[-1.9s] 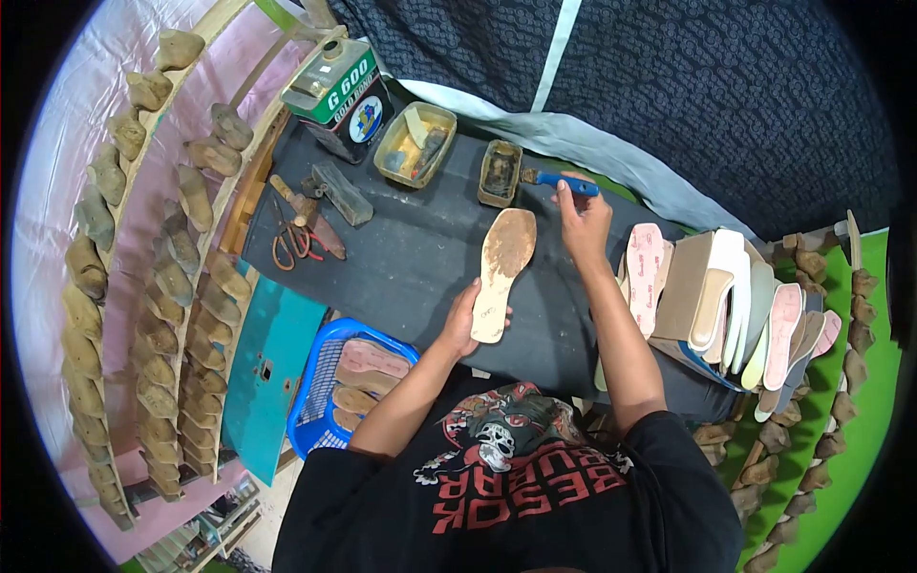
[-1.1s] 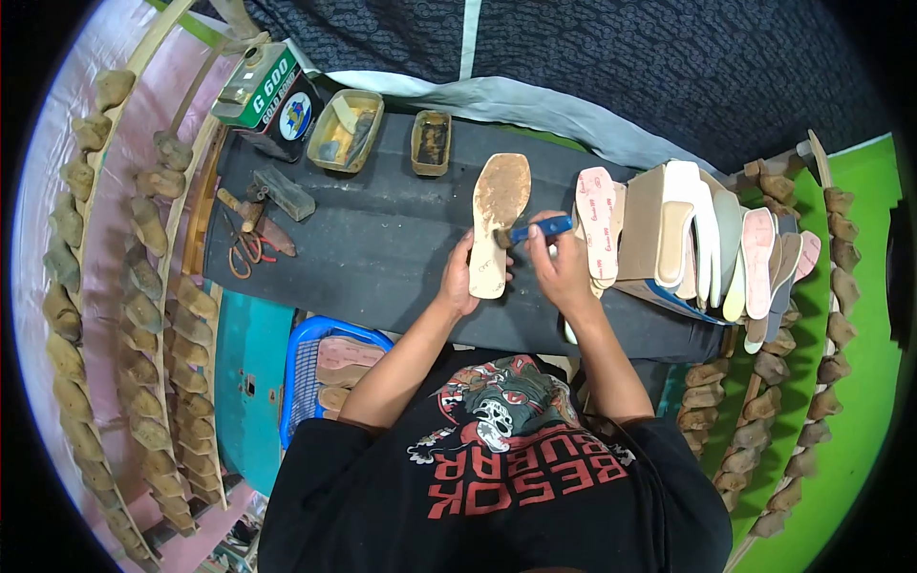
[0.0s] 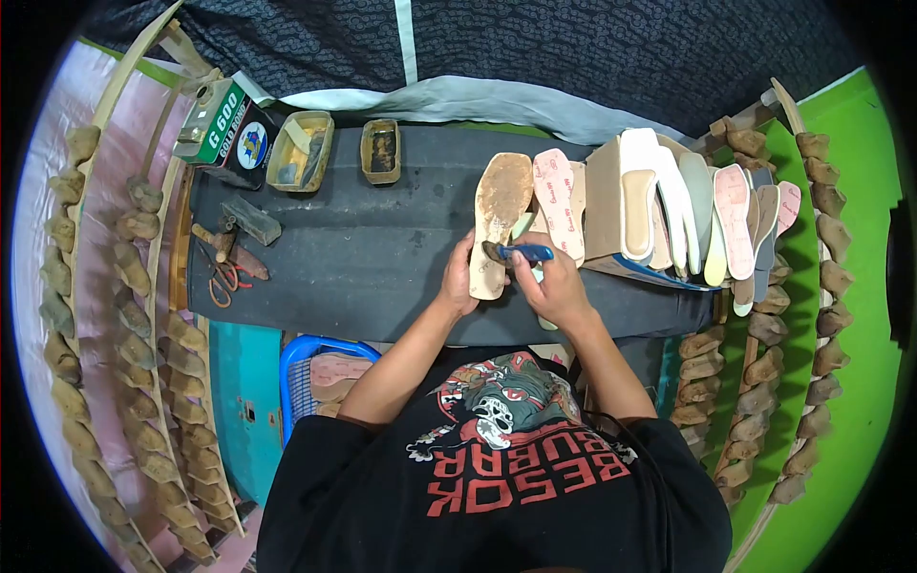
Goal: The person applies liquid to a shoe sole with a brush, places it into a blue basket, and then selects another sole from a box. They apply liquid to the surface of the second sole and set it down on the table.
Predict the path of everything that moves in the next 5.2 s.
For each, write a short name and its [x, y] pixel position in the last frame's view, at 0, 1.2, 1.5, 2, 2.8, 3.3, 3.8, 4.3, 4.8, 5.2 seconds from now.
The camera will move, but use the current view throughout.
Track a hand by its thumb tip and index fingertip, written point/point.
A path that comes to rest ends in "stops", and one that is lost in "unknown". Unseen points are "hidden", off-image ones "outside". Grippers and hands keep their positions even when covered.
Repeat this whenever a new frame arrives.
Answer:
tan shoe sole: [497, 223] [476, 228] [475, 223] [473, 222] [476, 223] [479, 227] [480, 229] [475, 225] [472, 212] [474, 213]
blue-handled brush: [517, 254] [503, 240] [490, 256] [485, 249] [494, 221] [495, 215] [497, 208] [497, 203] [488, 217] [490, 220]
left hand: [470, 232]/[498, 229] [450, 237]/[478, 237] [447, 232]/[475, 232] [446, 232]/[475, 234] [449, 235]/[476, 224] [453, 240]/[476, 222] [456, 243]/[478, 224] [451, 238]/[477, 221] [442, 230]/[467, 212] [445, 232]/[469, 211]
right hand: [521, 251]/[525, 239] [504, 249]/[506, 234] [490, 265]/[493, 247] [486, 258]/[489, 241] [489, 223]/[491, 212] [493, 216]/[497, 205] [498, 208]/[499, 200] [492, 208]/[496, 197] [484, 223]/[489, 212] [485, 224]/[491, 212]

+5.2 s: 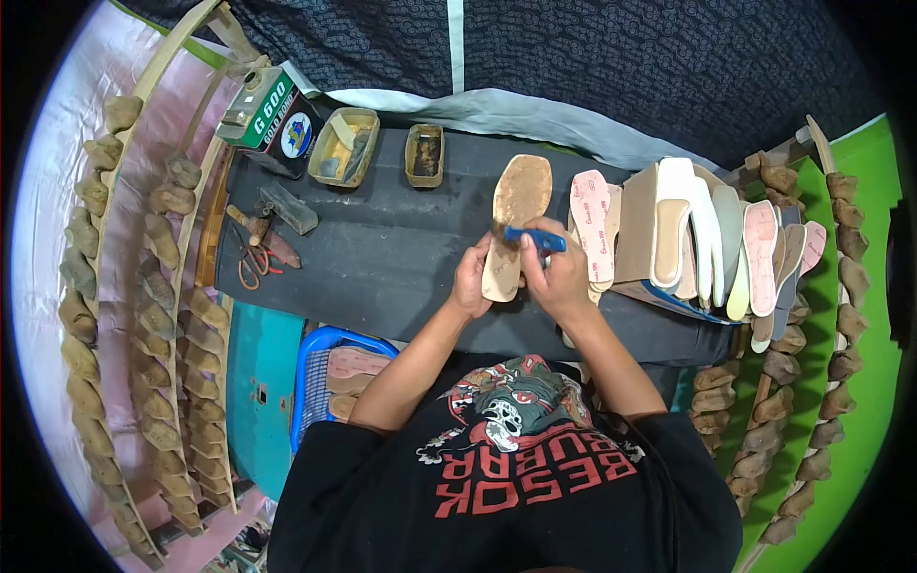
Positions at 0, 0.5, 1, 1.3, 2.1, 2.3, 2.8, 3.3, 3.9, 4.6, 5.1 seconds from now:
tan shoe sole: [513, 226] [513, 226] [510, 224] [496, 230] [439, 259] [425, 262] [442, 227] [483, 192] [509, 197] [528, 196] [525, 194]
blue-handled brush: [530, 236] [546, 225] [540, 223] [523, 215] [432, 153] [431, 157] [473, 176] [518, 218] [552, 211] [535, 265] [537, 263]
left hand: [483, 243]/[508, 224] [486, 244]/[508, 219] [483, 239]/[508, 218] [470, 246]/[493, 226] [418, 275]/[438, 257] [406, 280]/[423, 261] [420, 247]/[443, 222] [457, 212]/[478, 188] [480, 215]/[503, 192] [495, 215]/[522, 190] [493, 215]/[520, 190]
right hand: [525, 239]/[531, 228] [542, 229]/[547, 220] [538, 223]/[544, 215] [521, 213]/[522, 209] [432, 154]/[435, 147] [429, 160]/[433, 152] [476, 167]/[476, 165] [518, 217]/[523, 207] [550, 214]/[556, 204] [535, 272]/[539, 253] [537, 280]/[540, 255]

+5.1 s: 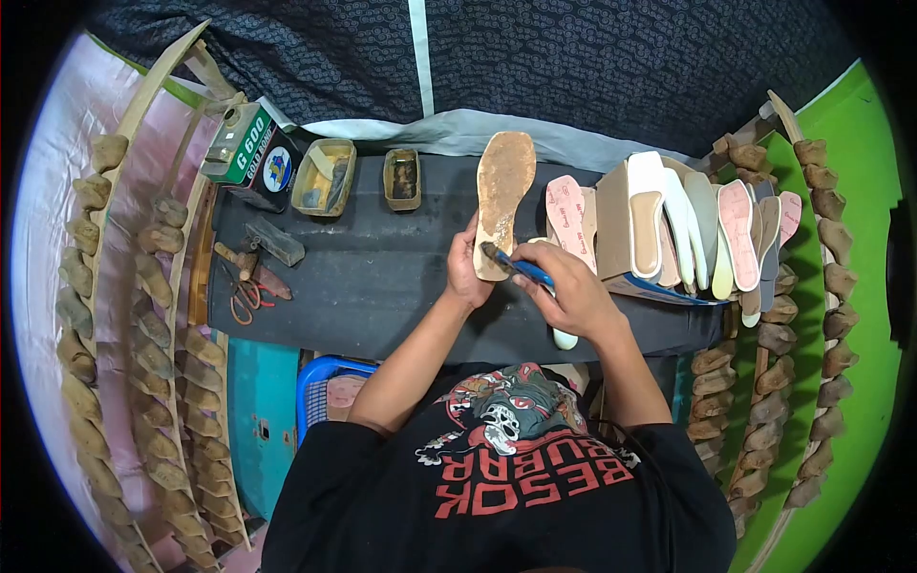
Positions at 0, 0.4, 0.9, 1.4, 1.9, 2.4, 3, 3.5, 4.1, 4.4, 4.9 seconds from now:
tan shoe sole: [500, 205] [504, 209] [511, 215] [513, 220] [510, 217] [516, 215] [517, 216] [518, 221] [520, 216] [515, 213] [526, 215]
blue-handled brush: [517, 265] [523, 254] [526, 260] [527, 262] [537, 263] [545, 253] [535, 253] [542, 260] [547, 261] [552, 253] [539, 248]
left hand: [472, 228]/[495, 201] [475, 228]/[496, 206] [482, 232]/[505, 210] [484, 234]/[509, 216] [486, 234]/[509, 214] [491, 235]/[520, 224] [490, 234]/[519, 226] [494, 237]/[521, 221] [499, 230]/[516, 205] [495, 229]/[510, 203] [497, 230]/[526, 209]
right hand: [519, 281]/[519, 258] [528, 272]/[525, 247] [531, 278]/[529, 253] [528, 276]/[533, 253] [529, 271]/[541, 254] [538, 257]/[549, 242] [536, 253]/[541, 240] [543, 263]/[546, 252] [544, 263]/[551, 249] [548, 255]/[555, 244] [534, 249]/[543, 237]

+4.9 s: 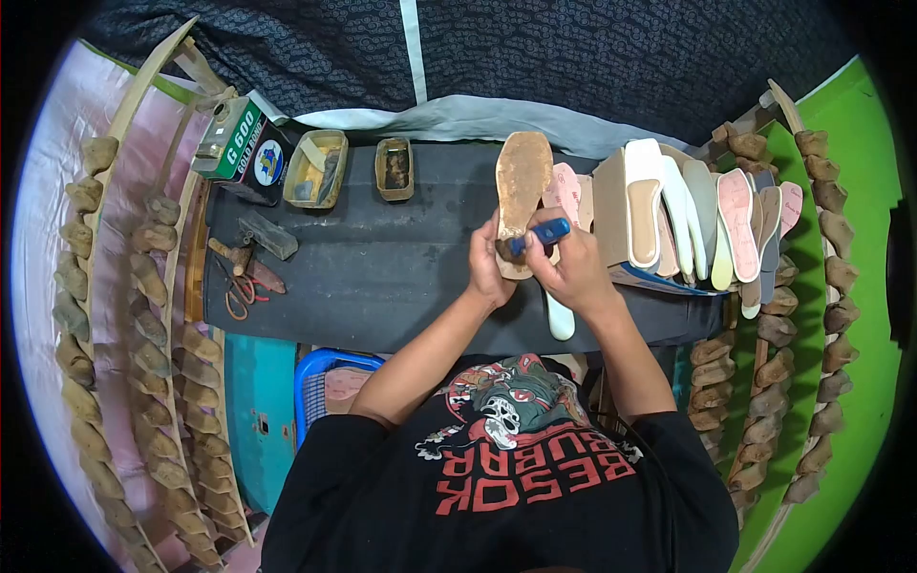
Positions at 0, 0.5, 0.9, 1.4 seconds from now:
left hand: [490, 220]/[520, 197] [450, 213]/[511, 195] [481, 222]/[513, 205] [483, 222]/[516, 207]
right hand: [528, 240]/[536, 227] [522, 238]/[530, 226] [523, 232]/[532, 220] [523, 221]/[532, 208]

